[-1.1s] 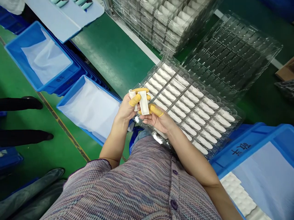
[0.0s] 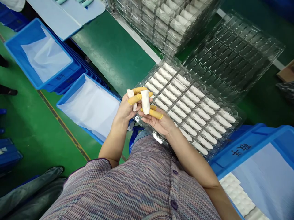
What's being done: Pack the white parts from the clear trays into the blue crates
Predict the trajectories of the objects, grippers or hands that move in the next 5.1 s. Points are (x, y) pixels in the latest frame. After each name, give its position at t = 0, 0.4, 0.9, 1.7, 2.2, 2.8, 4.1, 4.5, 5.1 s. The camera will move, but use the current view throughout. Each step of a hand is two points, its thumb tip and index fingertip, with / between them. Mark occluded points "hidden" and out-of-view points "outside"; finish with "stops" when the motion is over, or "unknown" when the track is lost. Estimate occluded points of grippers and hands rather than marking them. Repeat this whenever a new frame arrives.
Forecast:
white plastic part: (132, 99) (133, 99) (127, 97) (120, 89) (139, 99) (162, 117) (165, 125) (181, 118) (155, 127)
left hand: (145, 94)/(146, 92) (144, 95)/(147, 91) (123, 84)/(132, 83) (113, 84)/(116, 84) (135, 95)/(133, 87) (161, 112)/(167, 101) (165, 121)/(166, 113) (153, 116)/(154, 116) (151, 113)/(150, 115)
right hand: (148, 110)/(145, 109) (151, 107)/(150, 107) (147, 109)/(150, 105) (134, 112)/(136, 110) (166, 106)/(159, 108) (169, 124)/(163, 120) (160, 133)/(167, 124) (181, 125)/(178, 122) (157, 133)/(156, 126)

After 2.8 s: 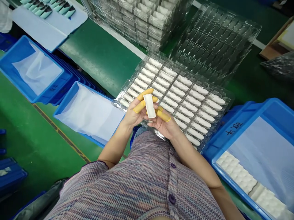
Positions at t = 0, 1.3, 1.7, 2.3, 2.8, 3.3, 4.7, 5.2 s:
white plastic part: (150, 106) (155, 113) (170, 106) (148, 119) (141, 114) hidden hidden hidden
empty clear tray: (216, 44) (216, 44) (216, 44) (216, 44) (216, 44) (216, 44) (209, 49) (211, 48)
left hand: (147, 100)/(153, 91) (151, 108)/(154, 103) (145, 110)/(146, 109) (144, 107)/(143, 110) (143, 108)/(147, 99) (145, 117)/(152, 107) (205, 82)/(210, 77) (207, 81)/(210, 77)
right hand: (156, 111)/(153, 109) (152, 122)/(158, 114) (170, 112)/(168, 111) (150, 124)/(149, 119) (143, 119)/(145, 117) (161, 122)/(157, 116) (212, 88)/(211, 86) (213, 85)/(212, 85)

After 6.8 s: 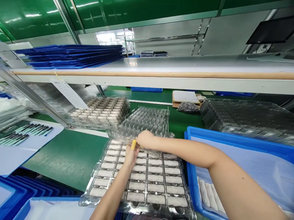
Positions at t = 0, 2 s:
empty clear tray: (136, 131) (120, 154)
empty clear tray: (149, 119) (150, 129)
left hand: (137, 141)/(135, 142) (105, 160)/(100, 155)
right hand: (143, 144)/(142, 146) (152, 144)/(143, 140)

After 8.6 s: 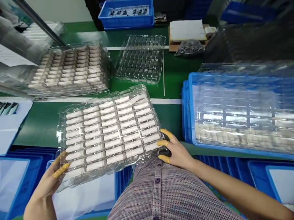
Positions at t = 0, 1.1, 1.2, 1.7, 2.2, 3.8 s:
clear tray of white parts: (110, 133) (118, 132) (117, 132) (115, 128) stops
clear tray of white parts: (70, 67) (70, 67) (70, 67) (70, 67) (66, 63) (58, 55)
right hand: (161, 155)/(158, 146) (148, 115)/(142, 111) (140, 106)/(132, 103) (141, 98)/(139, 94) (142, 101)/(140, 101) (79, 57)/(84, 57)

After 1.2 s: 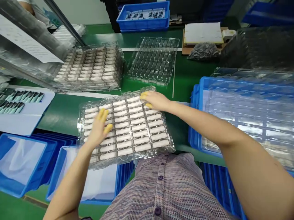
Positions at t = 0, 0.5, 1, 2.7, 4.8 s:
clear tray of white parts: (90, 65) (90, 65) (87, 62) (81, 55) (106, 148)
left hand: (110, 125)/(107, 111) (125, 105)/(125, 96) (109, 76)/(109, 73) (67, 69)/(72, 70) (67, 174)/(64, 170)
right hand: (148, 105)/(141, 102) (149, 98)/(149, 94) (150, 101)/(148, 101) (98, 57)/(102, 56) (111, 103)/(111, 104)

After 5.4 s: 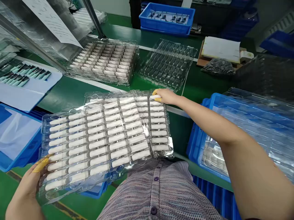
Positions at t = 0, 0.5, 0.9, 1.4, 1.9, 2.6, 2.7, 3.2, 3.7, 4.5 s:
clear tray of white parts: (94, 141) (96, 141) (105, 132) (109, 128) (113, 125) (122, 117) (123, 117) (123, 124) (107, 131) (137, 124)
left hand: (52, 163)/(53, 154) (57, 159)/(57, 151) (62, 144)/(62, 137) unknown

